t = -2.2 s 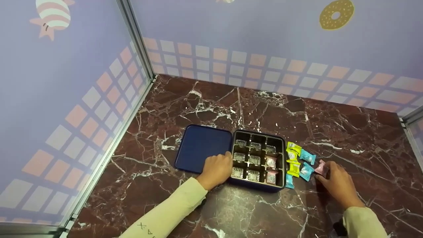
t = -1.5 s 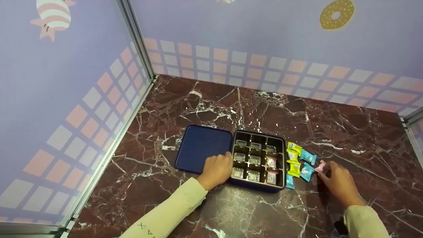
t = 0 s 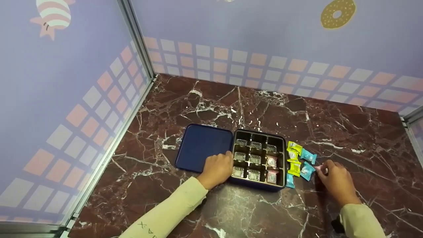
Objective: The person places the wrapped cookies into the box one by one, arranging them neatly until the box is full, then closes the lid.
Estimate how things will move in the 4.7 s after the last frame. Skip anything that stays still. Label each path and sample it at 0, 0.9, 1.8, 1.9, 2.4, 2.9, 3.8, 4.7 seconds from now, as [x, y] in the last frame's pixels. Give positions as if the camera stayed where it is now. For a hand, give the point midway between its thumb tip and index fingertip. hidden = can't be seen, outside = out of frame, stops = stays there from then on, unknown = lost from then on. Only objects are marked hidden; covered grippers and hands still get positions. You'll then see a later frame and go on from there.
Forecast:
pink wrapped cookie: [319, 169] [317, 165] [308, 160] [307, 159] [302, 155] [297, 150] [286, 147] [276, 144]
right hand: [318, 167] [316, 163] [308, 160] [307, 159] [301, 154] [296, 150] [284, 148] [275, 144]

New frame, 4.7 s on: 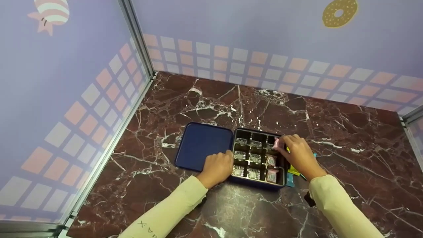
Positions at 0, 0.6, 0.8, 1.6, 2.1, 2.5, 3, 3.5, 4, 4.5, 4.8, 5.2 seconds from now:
right hand: [275, 143] [273, 143] [273, 144] [280, 143] [286, 146] [288, 150] [291, 153] stops

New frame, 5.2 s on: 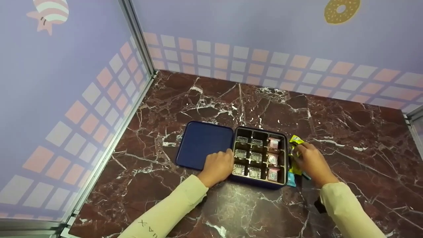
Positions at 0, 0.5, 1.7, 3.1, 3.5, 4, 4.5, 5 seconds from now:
yellow wrapped cookie: [294, 152] [295, 152] [294, 153] [277, 156] [271, 158] [266, 162] [260, 167] [256, 168]
right hand: [292, 152] [293, 151] [290, 152] [276, 157] [270, 159] [264, 163] [259, 167] [255, 169]

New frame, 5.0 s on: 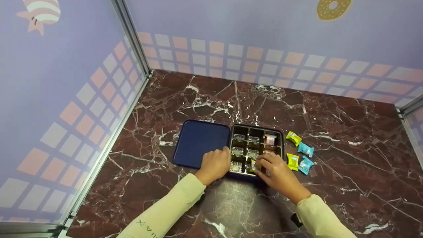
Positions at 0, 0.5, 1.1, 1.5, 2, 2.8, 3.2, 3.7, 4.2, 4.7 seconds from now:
right hand: [252, 166] [252, 165] [255, 164] [257, 163] [262, 161] [275, 157] [280, 157] [284, 156] [287, 160] [291, 162]

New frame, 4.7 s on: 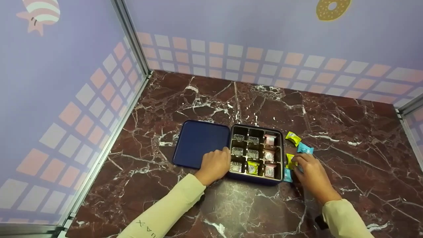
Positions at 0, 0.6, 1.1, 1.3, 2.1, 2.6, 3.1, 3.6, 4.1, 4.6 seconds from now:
right hand: [290, 162] [289, 162] [290, 160] [290, 161] [288, 160] [288, 157] [288, 158] [287, 156] [289, 153] [290, 151]

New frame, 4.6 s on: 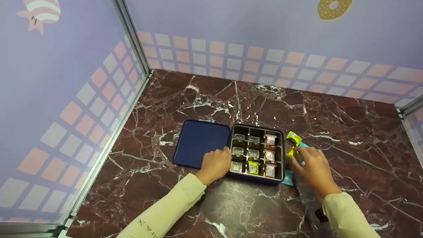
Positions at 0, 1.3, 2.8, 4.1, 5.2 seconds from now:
yellow wrapped cookie: [291, 153] [278, 150] [258, 149] stops
right hand: [291, 151] [276, 149] [256, 148] [264, 148] [287, 140]

